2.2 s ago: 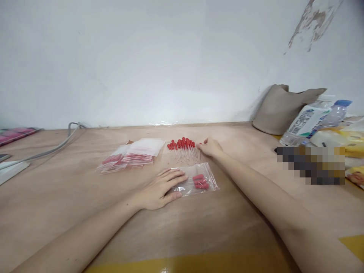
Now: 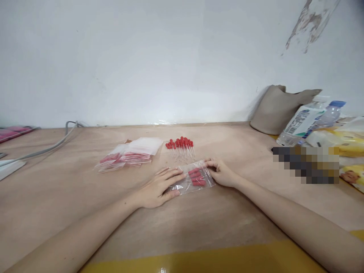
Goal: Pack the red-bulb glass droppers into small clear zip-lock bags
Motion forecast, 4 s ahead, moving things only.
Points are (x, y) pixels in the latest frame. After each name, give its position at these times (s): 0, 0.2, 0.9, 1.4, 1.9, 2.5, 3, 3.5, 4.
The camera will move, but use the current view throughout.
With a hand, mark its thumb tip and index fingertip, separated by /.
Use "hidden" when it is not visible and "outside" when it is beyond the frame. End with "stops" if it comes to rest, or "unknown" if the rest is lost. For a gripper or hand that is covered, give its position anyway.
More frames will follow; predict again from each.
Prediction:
red-bulb glass dropper: hidden hidden (189, 147) (212, 146) (214, 157) (208, 161) (198, 168) (190, 170) (188, 170)
right hand: (205, 170)/(200, 172) (208, 160)/(206, 157) (184, 140)/(186, 140) (217, 132)/(221, 131) (221, 147)/(225, 148) (216, 156)/(219, 155) (205, 167)/(206, 165) (200, 165)/(203, 166) (206, 163)/(202, 165)

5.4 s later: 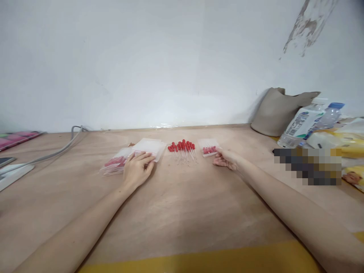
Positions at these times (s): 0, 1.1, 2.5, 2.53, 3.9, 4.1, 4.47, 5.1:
clear zip-lock bag: (148, 149) (186, 180) (192, 186) (192, 186) (189, 184) stops
red-bulb glass dropper: hidden hidden (218, 161) (218, 161) (197, 187) (196, 183) (192, 191) (192, 191)
left hand: (153, 161)/(156, 158) (180, 195)/(184, 179) (183, 204)/(191, 185) (183, 204)/(191, 185) (179, 198)/(187, 186) stops
right hand: (213, 147)/(216, 152) (205, 149)/(203, 151) (212, 161)/(224, 145) (212, 161)/(224, 145) (208, 183)/(204, 181) (203, 177)/(207, 175) (205, 185)/(207, 188) (208, 189)/(205, 171)

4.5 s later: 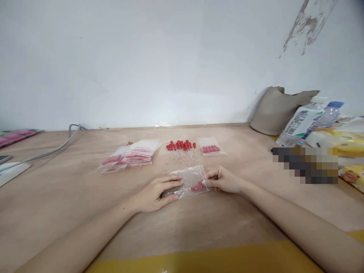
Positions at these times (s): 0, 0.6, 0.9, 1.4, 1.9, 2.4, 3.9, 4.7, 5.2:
red-bulb glass dropper: hidden (195, 151) (195, 151) (198, 147) (213, 165) (202, 181) (192, 184) stops
red-bulb glass dropper: hidden hidden hidden hidden hidden hidden (190, 149) (208, 166) (198, 180)
right hand: (203, 184)/(205, 187) (206, 188)/(203, 170) (203, 155)/(204, 154) (197, 144)/(197, 137) (216, 159)/(221, 155) (213, 180)/(213, 179) (191, 133)/(191, 136) (217, 157)/(219, 158) (207, 177)/(205, 176)

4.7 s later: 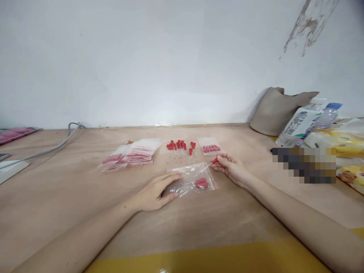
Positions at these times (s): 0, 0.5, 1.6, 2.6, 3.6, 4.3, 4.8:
red-bulb glass dropper: (208, 165) (198, 179) (192, 178) (192, 180) hidden hidden hidden
red-bulb glass dropper: hidden hidden (194, 150) (213, 166) (192, 177) hidden hidden
red-bulb glass dropper: (190, 156) (190, 156) (190, 156) (190, 156) (190, 156) (190, 156) (192, 148)
right hand: (217, 156)/(219, 157) (208, 176)/(205, 175) (191, 145)/(193, 145) (220, 154)/(225, 155) (204, 171)/(205, 175) (191, 155)/(194, 157) (191, 143)/(191, 148)

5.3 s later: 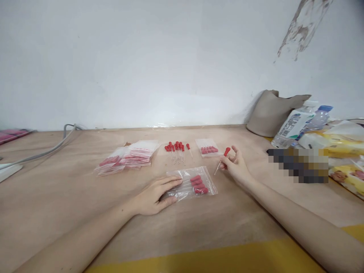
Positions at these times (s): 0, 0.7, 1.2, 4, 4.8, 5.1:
clear zip-lock bag: (191, 183) (191, 183) (191, 183) (206, 146) stops
clear zip-lock bag: hidden hidden hidden (142, 150) (176, 195) (173, 186)
red-bulb glass dropper: (222, 161) (214, 163) (203, 173) hidden hidden hidden
red-bulb glass dropper: (189, 151) (189, 151) (189, 151) (186, 152) (211, 165) (211, 165)
left hand: (175, 199)/(184, 182) (175, 199)/(185, 182) (175, 199)/(185, 181) (143, 157)/(146, 154) (175, 196)/(185, 187) (181, 202)/(188, 186)
right hand: (220, 156)/(230, 147) (215, 160)/(220, 156) (211, 173)/(211, 168) (186, 153)/(186, 148) (209, 161)/(213, 149) (210, 159)/(214, 152)

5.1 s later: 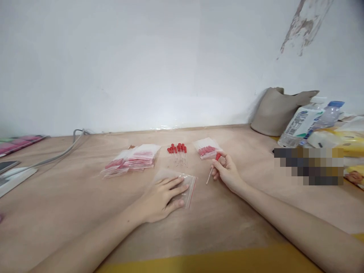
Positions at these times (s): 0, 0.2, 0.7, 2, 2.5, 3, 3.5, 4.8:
clear zip-lock bag: (175, 188) (174, 190) (174, 190) (188, 188) (189, 184) stops
red-bulb glass dropper: (213, 167) (211, 165) (205, 169) (194, 189) (193, 190) (192, 193) stops
red-bulb glass dropper: hidden hidden hidden hidden hidden hidden (184, 155) (211, 170)
left hand: (183, 204)/(190, 188) (184, 198)/(189, 186) (184, 198)/(188, 184) (180, 203)/(186, 183) (181, 198)/(187, 184) (178, 194)/(177, 195) (178, 195)/(183, 191) (180, 196)/(186, 183)
right hand: (212, 160)/(217, 153) (212, 160)/(219, 155) (206, 164)/(212, 156) (204, 183)/(205, 182) (201, 184)/(207, 187) (205, 180)/(207, 170) (180, 149)/(184, 143) (216, 161)/(220, 159)

